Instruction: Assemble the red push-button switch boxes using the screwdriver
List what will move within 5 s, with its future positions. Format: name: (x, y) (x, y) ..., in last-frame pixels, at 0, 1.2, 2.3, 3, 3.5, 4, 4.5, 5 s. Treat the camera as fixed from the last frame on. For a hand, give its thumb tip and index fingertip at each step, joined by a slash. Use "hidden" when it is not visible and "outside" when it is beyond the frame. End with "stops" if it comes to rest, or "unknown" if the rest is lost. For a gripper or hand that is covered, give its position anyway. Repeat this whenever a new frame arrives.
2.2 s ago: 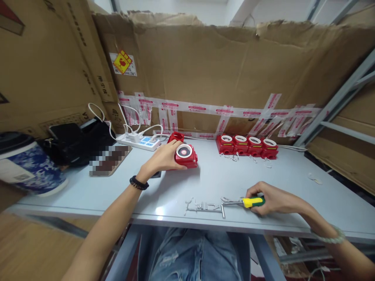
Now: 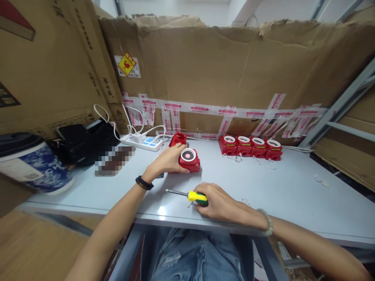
red switch box with white ring: (189, 161) (194, 171) (193, 171) (194, 171) (194, 171) (195, 171) (194, 171) (194, 176)
green and yellow screwdriver: (192, 196) (232, 161) (226, 161) (223, 159) (213, 156) (215, 161) (210, 158) (215, 155)
left hand: (190, 172)/(187, 155) (201, 181)/(200, 163) (200, 182)/(200, 163) (200, 181)/(200, 163) (202, 182)/(199, 165) (201, 181)/(199, 164) (201, 182)/(200, 164) (221, 157)/(218, 157)
right hand: (199, 207)/(195, 202) (234, 161)/(234, 161) (223, 159)/(226, 162) (220, 158)/(225, 161) (203, 149)/(219, 150) (209, 154)/(220, 149) (218, 154)/(210, 156) (207, 146)/(216, 145)

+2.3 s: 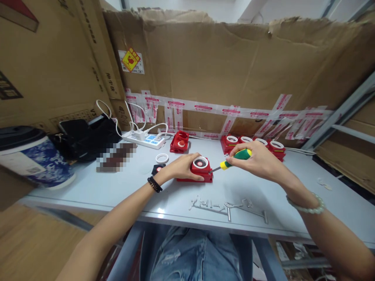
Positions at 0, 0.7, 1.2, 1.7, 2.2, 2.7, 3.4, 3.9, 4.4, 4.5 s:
green and yellow screwdriver: (231, 161) (228, 160) (217, 156) (220, 161) (215, 157) (220, 155) (220, 152) stops
left hand: (203, 181)/(203, 162) (203, 181)/(203, 162) (205, 181)/(202, 164) (204, 181)/(201, 164) (204, 181)/(203, 164) (226, 157)/(222, 157) (225, 158)/(224, 155) (224, 160)/(221, 158) (225, 159)/(217, 151) (223, 157)/(221, 151)
right hand: (229, 159)/(231, 162) (225, 158)/(229, 161) (208, 148)/(224, 150) (214, 154)/(225, 149) (223, 154)/(215, 156) (212, 146)/(221, 145) (218, 149)/(221, 146) (215, 147)/(221, 143) (217, 145)/(219, 144) (219, 149)/(216, 143)

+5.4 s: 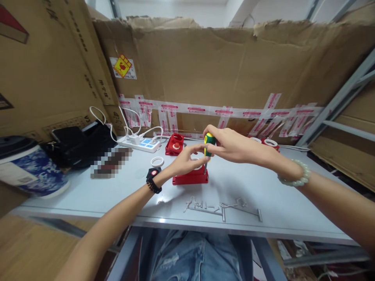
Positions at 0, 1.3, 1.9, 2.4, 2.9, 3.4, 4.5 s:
green and yellow screwdriver: (208, 150) (210, 152) (214, 149) (217, 154) (225, 150) (213, 144) (206, 145)
left hand: (212, 159)/(211, 155) (215, 163)/(211, 158) (207, 174)/(204, 173) (213, 182)/(208, 178) (197, 188)/(200, 186) (199, 174)/(202, 164) (199, 175)/(201, 161)
right hand: (205, 146)/(207, 143) (207, 148)/(207, 139) (216, 145)/(211, 134) (218, 151)/(213, 138) (225, 145)/(222, 131) (213, 140)/(212, 130) (203, 140)/(206, 137)

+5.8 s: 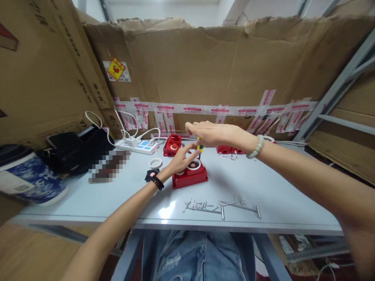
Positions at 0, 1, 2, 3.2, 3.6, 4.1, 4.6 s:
green and yellow screwdriver: (200, 147) (204, 153) (208, 147) (205, 149) (202, 147) (204, 147) (206, 146)
left hand: (199, 151)/(202, 148) (203, 179)/(202, 166) (209, 152)/(213, 149) (208, 152)/(209, 147) (209, 155)/(205, 144) (210, 156)/(208, 150) (208, 153)/(209, 147)
right hand: (201, 142)/(193, 138) (201, 146)/(201, 142) (206, 146)/(206, 138) (203, 148)/(202, 139) (201, 148)/(207, 143) (199, 147)/(206, 142) (204, 149)/(203, 138)

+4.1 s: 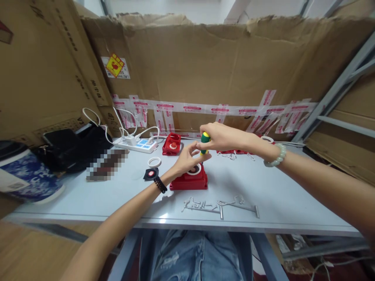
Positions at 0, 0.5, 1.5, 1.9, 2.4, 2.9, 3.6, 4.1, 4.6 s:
left hand: (210, 156)/(208, 149) (208, 153)/(209, 147) (209, 155)/(209, 153) (208, 157)/(207, 153) (207, 154)/(203, 152) (209, 156)/(205, 151) (199, 185)/(196, 170) stops
right hand: (199, 147)/(206, 142) (204, 149)/(204, 137) (199, 149)/(202, 139) (205, 150)/(200, 136) (203, 149)/(201, 135) (200, 144)/(201, 135) (207, 149)/(201, 136) (204, 146)/(203, 136) (201, 145)/(198, 137)

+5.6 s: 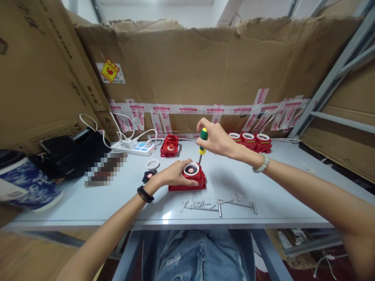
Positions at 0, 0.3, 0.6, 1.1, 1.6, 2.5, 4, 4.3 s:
green and yellow screwdriver: (202, 145) (203, 145) (204, 145) (201, 146) (205, 140) (208, 172) (212, 157) (203, 158)
left hand: (198, 185)/(192, 171) (198, 184)/(192, 171) (198, 184)/(192, 170) (197, 184)/(192, 170) (198, 184)/(193, 170) (208, 200)/(201, 195) (178, 176)/(185, 156) (189, 181)/(194, 153)
right hand: (201, 140)/(200, 133) (201, 140)/(200, 133) (202, 139)/(202, 132) (201, 145)/(198, 135) (203, 134)/(202, 125) (208, 163)/(204, 153) (213, 151)/(210, 140) (203, 151)/(201, 140)

